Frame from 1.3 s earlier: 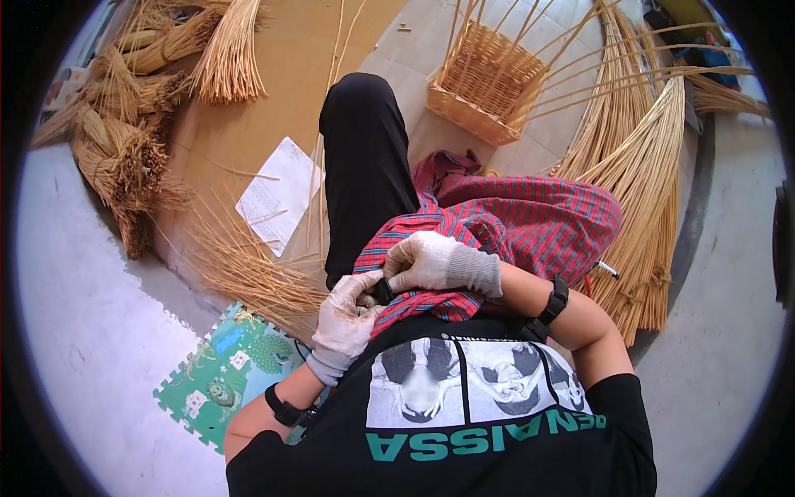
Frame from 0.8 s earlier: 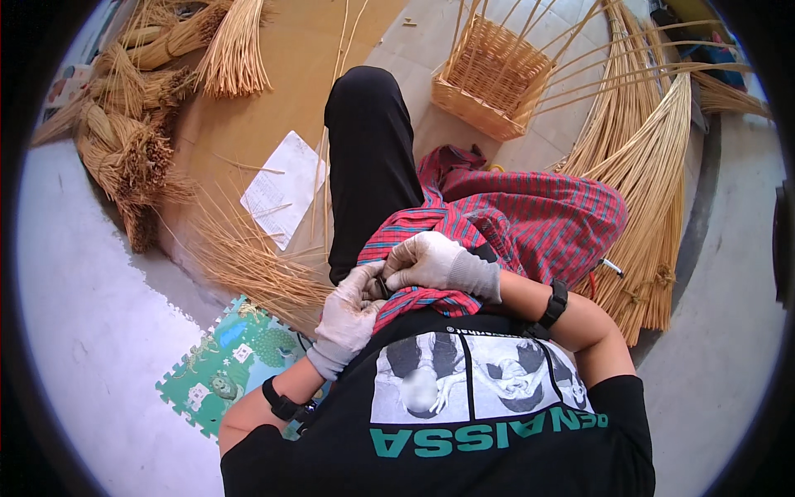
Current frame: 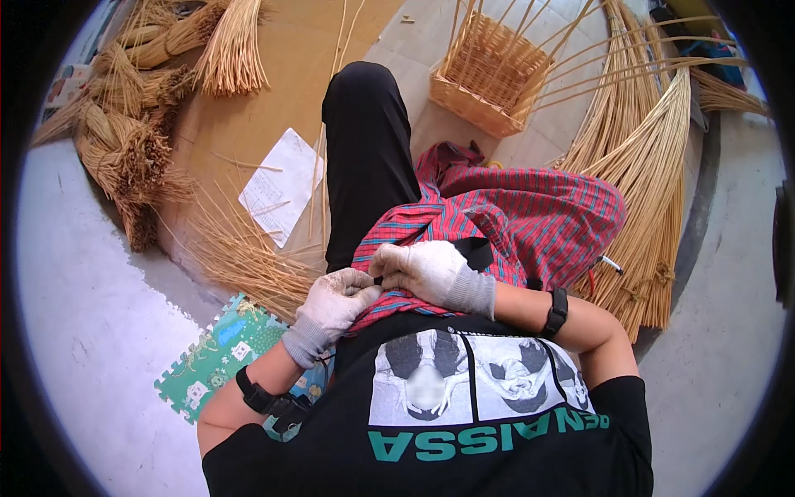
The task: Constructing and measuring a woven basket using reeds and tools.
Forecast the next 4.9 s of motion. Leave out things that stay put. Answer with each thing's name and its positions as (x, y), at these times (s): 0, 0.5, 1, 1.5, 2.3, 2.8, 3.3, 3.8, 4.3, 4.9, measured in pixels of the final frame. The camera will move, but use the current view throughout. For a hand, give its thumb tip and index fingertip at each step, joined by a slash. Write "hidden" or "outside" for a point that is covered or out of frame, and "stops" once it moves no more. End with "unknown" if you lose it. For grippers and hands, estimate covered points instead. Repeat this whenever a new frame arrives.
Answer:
black webbing strap: (378, 281) (382, 278) (353, 274) (384, 263) (409, 262) (399, 272) (404, 247) (430, 225) (427, 242) (400, 268)
left hand: (377, 292)/(375, 286) (371, 281)/(376, 274) (258, 288)/(257, 289) (342, 282)/(350, 253) (372, 273)/(370, 267) (312, 257)/(326, 242) (366, 229)/(362, 210) (396, 286)/(393, 248) (417, 276)/(408, 244) (417, 283)/(406, 247)
right hand: (384, 285)/(380, 268) (379, 298)/(373, 263) (390, 286)/(390, 256) (416, 273)/(417, 236) (432, 259)/(447, 242) (453, 278)/(458, 257) (416, 174)/(405, 167) (484, 87)/(457, 83) (439, 217)/(434, 215) (417, 257)/(424, 247)

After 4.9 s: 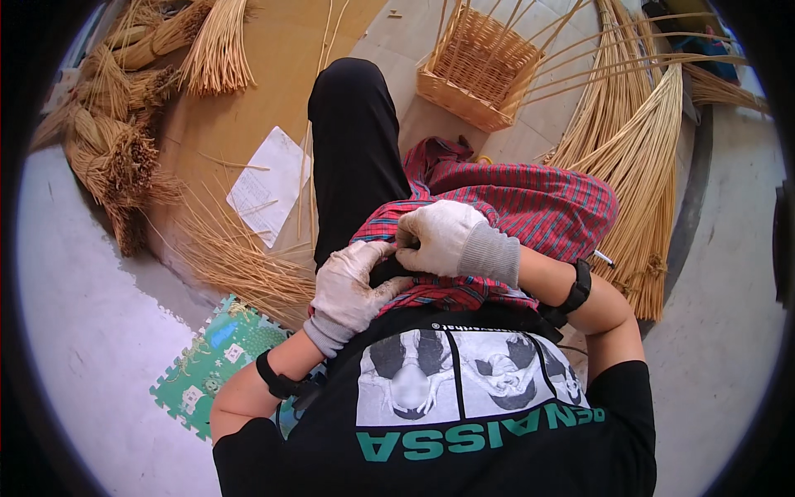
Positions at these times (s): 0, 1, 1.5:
left hand: (407, 284)/(394, 247) (389, 271)/(394, 261) (386, 265)/(391, 261)
right hand: (405, 257)/(413, 246) (409, 274)/(418, 262) (408, 275)/(409, 270)

